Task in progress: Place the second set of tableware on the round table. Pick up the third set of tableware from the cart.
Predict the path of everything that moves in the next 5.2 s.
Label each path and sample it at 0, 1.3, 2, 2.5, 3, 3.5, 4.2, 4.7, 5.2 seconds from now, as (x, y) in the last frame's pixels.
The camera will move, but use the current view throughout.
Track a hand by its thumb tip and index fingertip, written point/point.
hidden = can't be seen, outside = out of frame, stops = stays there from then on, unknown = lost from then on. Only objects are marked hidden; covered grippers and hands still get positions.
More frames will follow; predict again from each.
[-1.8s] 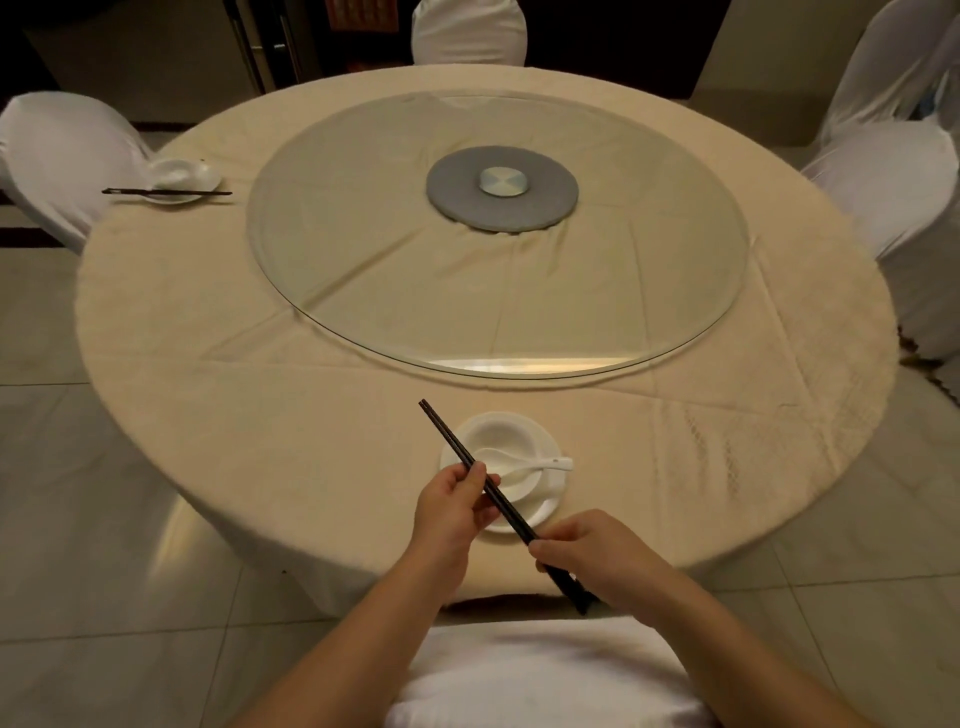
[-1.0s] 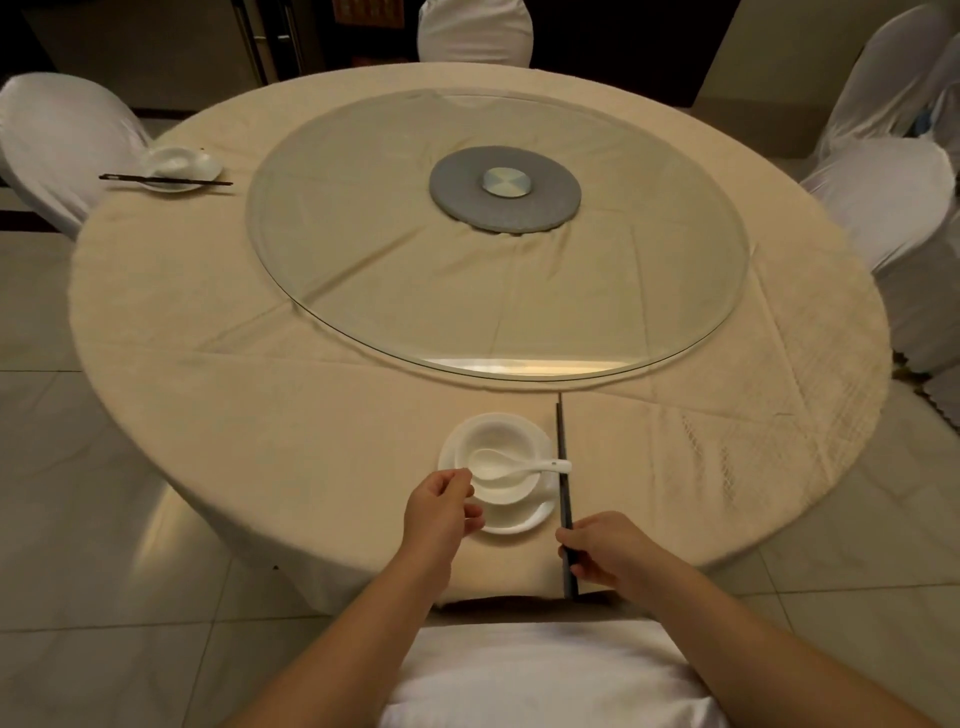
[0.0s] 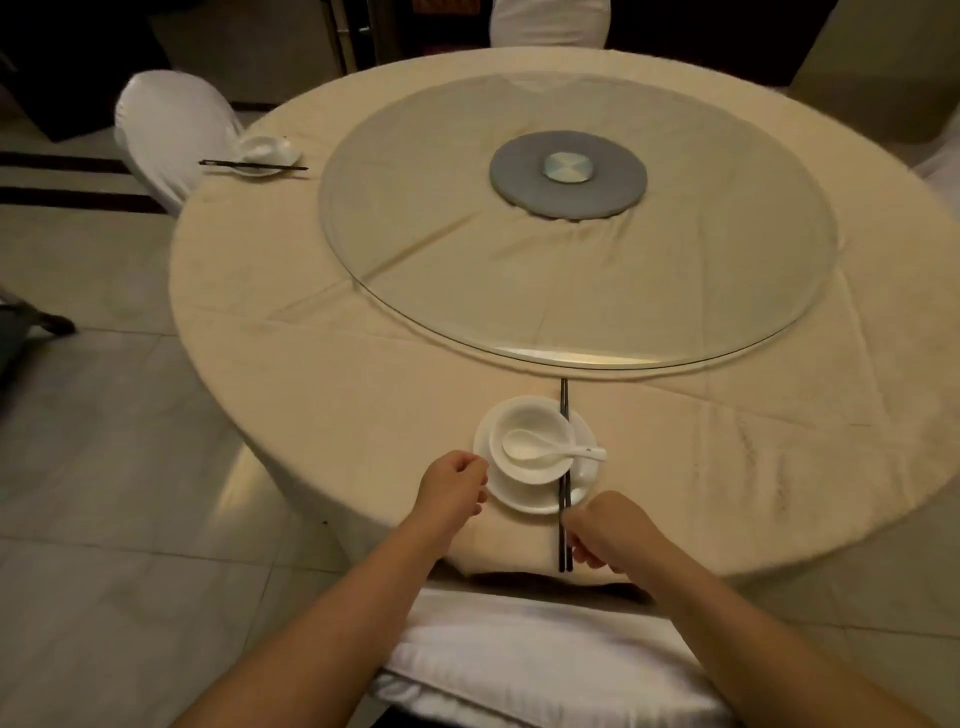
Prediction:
left hand: (479, 460)/(489, 472) outside outside outside outside outside outside outside outside
right hand: (573, 525)/(572, 549) outside outside outside outside outside outside outside outside

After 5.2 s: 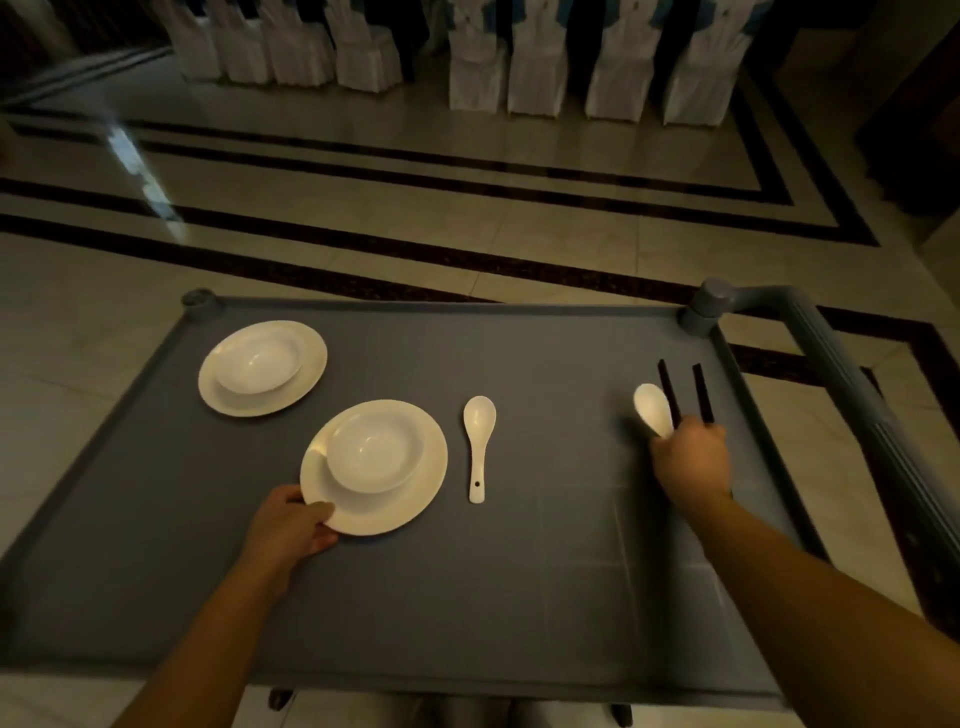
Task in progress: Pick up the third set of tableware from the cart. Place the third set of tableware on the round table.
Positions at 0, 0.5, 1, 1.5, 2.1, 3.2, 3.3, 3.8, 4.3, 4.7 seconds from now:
white plate with bowl: (375, 464) (376, 464) (369, 463) (376, 462) (344, 470) hidden hidden hidden hidden hidden
white ceramic spoon: (658, 420) (653, 416) (573, 386) (431, 428) (409, 423) hidden hidden hidden hidden hidden
pair of black chopsticks: (684, 446) (684, 468) (573, 442) (440, 480) (425, 480) hidden hidden hidden hidden hidden
left hand: (329, 507)/(319, 497) (328, 505)/(319, 494) (332, 508)/(321, 496) (351, 444)/(312, 448) (315, 463)/(288, 447) unknown
right hand: (661, 443)/(683, 439) (654, 440)/(669, 442) (552, 406)/(555, 413) (397, 444)/(434, 455) (368, 456)/(399, 440) unknown

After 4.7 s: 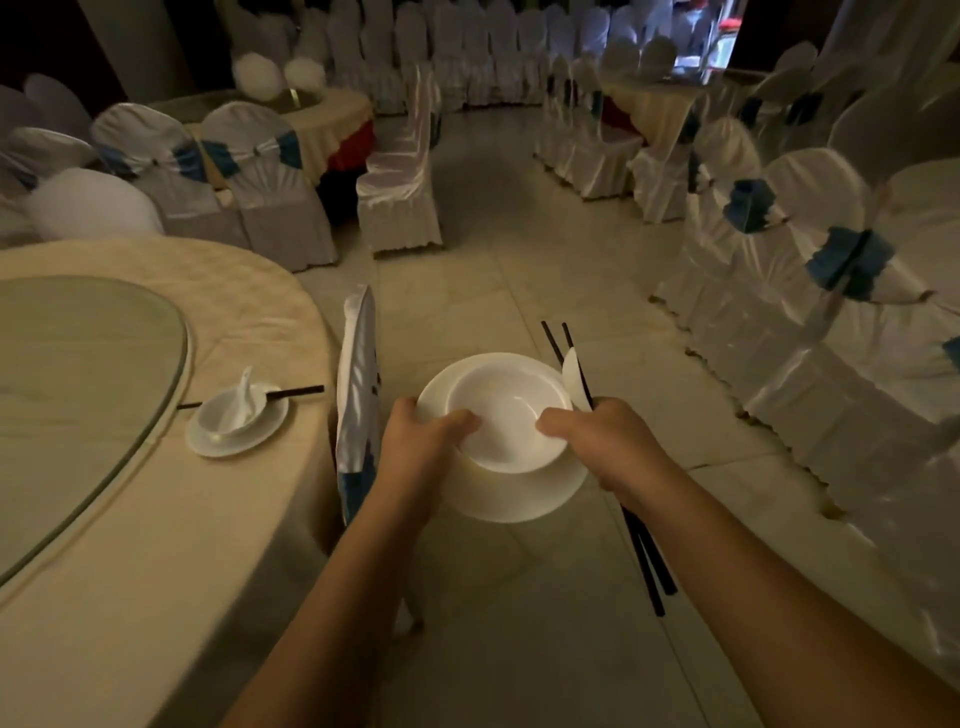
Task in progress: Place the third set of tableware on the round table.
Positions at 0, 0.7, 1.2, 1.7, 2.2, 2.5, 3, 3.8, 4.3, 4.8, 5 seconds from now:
white plate with bowl: (502, 432) (449, 233) (384, 176) (301, 153) (228, 141) (166, 141) (92, 164) (67, 243) (75, 255) stops
white ceramic spoon: (576, 386) (478, 195) (402, 143) (307, 119) (230, 108) (166, 106) (72, 126) (26, 224) (34, 238) (52, 211) (59, 200)
pair of black chopsticks: (609, 462) (502, 225) (425, 167) (333, 145) (257, 131) (192, 134) (100, 151) (43, 225) (46, 236) (37, 200) (46, 196)
left hand: (475, 412)/(437, 391) (433, 218)/(410, 219) (371, 166)/(355, 169) (290, 142)/(273, 147) (215, 133)/(200, 138) (155, 133)/(140, 137) (86, 157)/(77, 165) (68, 234)/(81, 249) (79, 250)/(96, 260) (47, 209)/(53, 220) (75, 219)/(69, 223)
right hand: (542, 421)/(549, 423) (467, 215)/(473, 222) (397, 157)/(400, 169) (308, 138)/(310, 147) (232, 127)/(236, 133) (169, 129)/(171, 134) (85, 150)/(83, 162) (54, 235)/(55, 246) (56, 243)/(48, 260) (50, 211)/(48, 215) (60, 206)/(63, 209)

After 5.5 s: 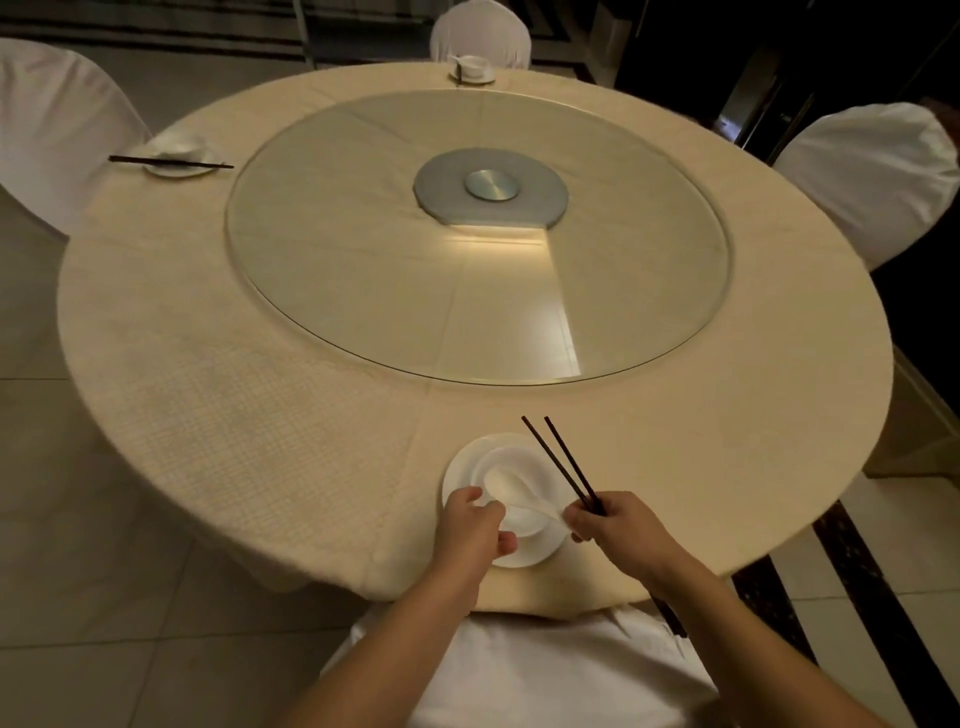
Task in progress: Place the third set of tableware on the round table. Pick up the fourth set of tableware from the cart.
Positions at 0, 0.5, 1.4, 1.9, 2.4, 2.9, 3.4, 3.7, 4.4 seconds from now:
white ceramic spoon: (530, 500) (538, 482) (530, 479) (530, 479) (530, 479) (530, 479) hidden hidden hidden
pair of black chopsticks: (605, 522) (612, 493) (598, 531) (565, 514) (557, 513) (558, 513) (557, 560) hidden hidden
left hand: (494, 507)/(482, 488) (471, 538)/(474, 522) (592, 578)/(612, 585) (576, 576)/(597, 579) (569, 580)/(587, 579) (570, 571)/(582, 586) (353, 568)/(344, 600) outside outside
right hand: (568, 512)/(574, 536) (580, 466)/(579, 487) (584, 560)/(572, 573) (564, 560)/(577, 564) (561, 560)/(561, 558) (563, 554)/(563, 563) (500, 438)/(503, 422) (148, 408)/(195, 373) outside

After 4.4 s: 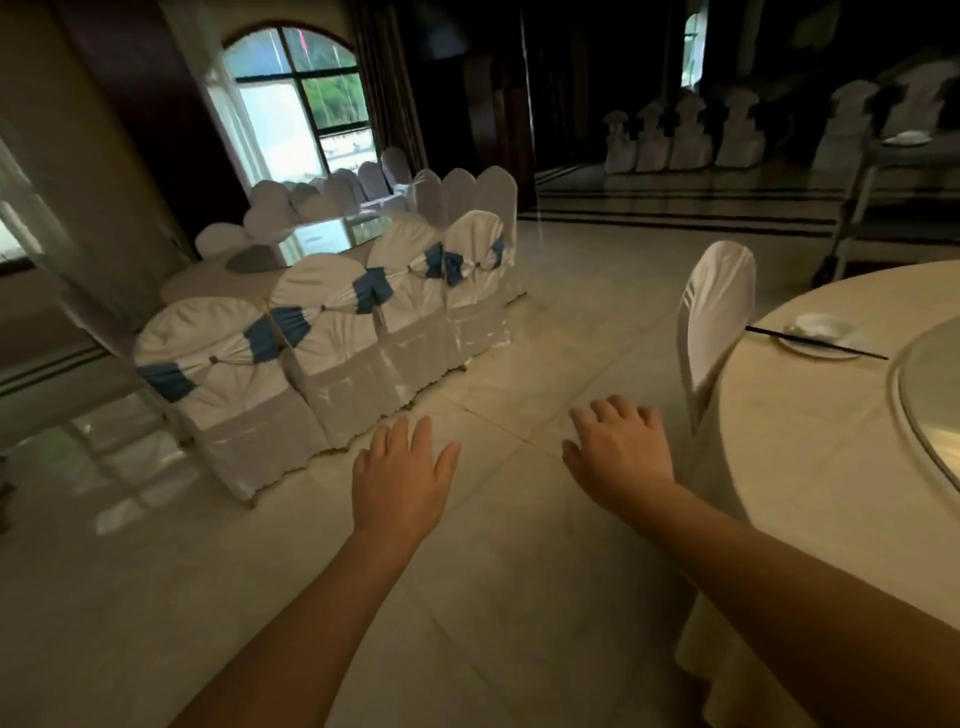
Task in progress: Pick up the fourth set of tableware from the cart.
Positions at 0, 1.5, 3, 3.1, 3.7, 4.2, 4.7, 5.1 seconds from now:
white plate with bowl: (906, 138) (906, 138) (906, 138) (906, 138) (906, 138) (908, 143) (945, 139) outside
left hand: (453, 446)/(423, 420) (658, 152)/(659, 145) (893, 101)/(892, 97) (908, 102)/(905, 98) (918, 124)/(904, 127) (897, 150)/(889, 154) (926, 146)/(926, 144) outside
right hand: (565, 444)/(577, 422) (696, 164)/(713, 147) (950, 97)/outside outside outside outside outside outside

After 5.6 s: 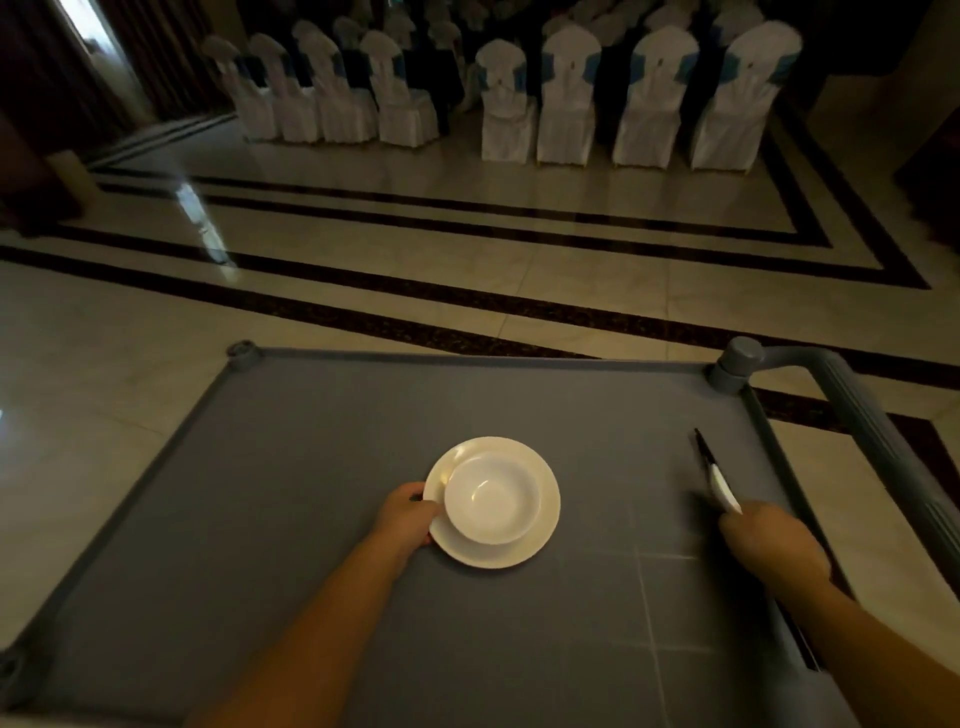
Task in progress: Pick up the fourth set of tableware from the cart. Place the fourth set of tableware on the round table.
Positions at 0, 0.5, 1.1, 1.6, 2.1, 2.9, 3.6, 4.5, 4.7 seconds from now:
white plate with bowl: (492, 501) (490, 501) (412, 464) outside hidden hidden hidden hidden hidden
white ceramic spoon: (725, 492) (570, 465) (470, 417) (89, 600) hidden hidden hidden hidden hidden
pair of black chopsticks: (754, 546) (580, 513) (486, 464) (175, 643) hidden hidden hidden hidden hidden
left hand: (437, 507)/(438, 494) (480, 490)/(435, 485) (387, 462)/(360, 452) outside unknown
right hand: (727, 520)/(734, 531) (519, 485)/(542, 502) (433, 449)/(457, 446) (58, 714)/(92, 677) unknown

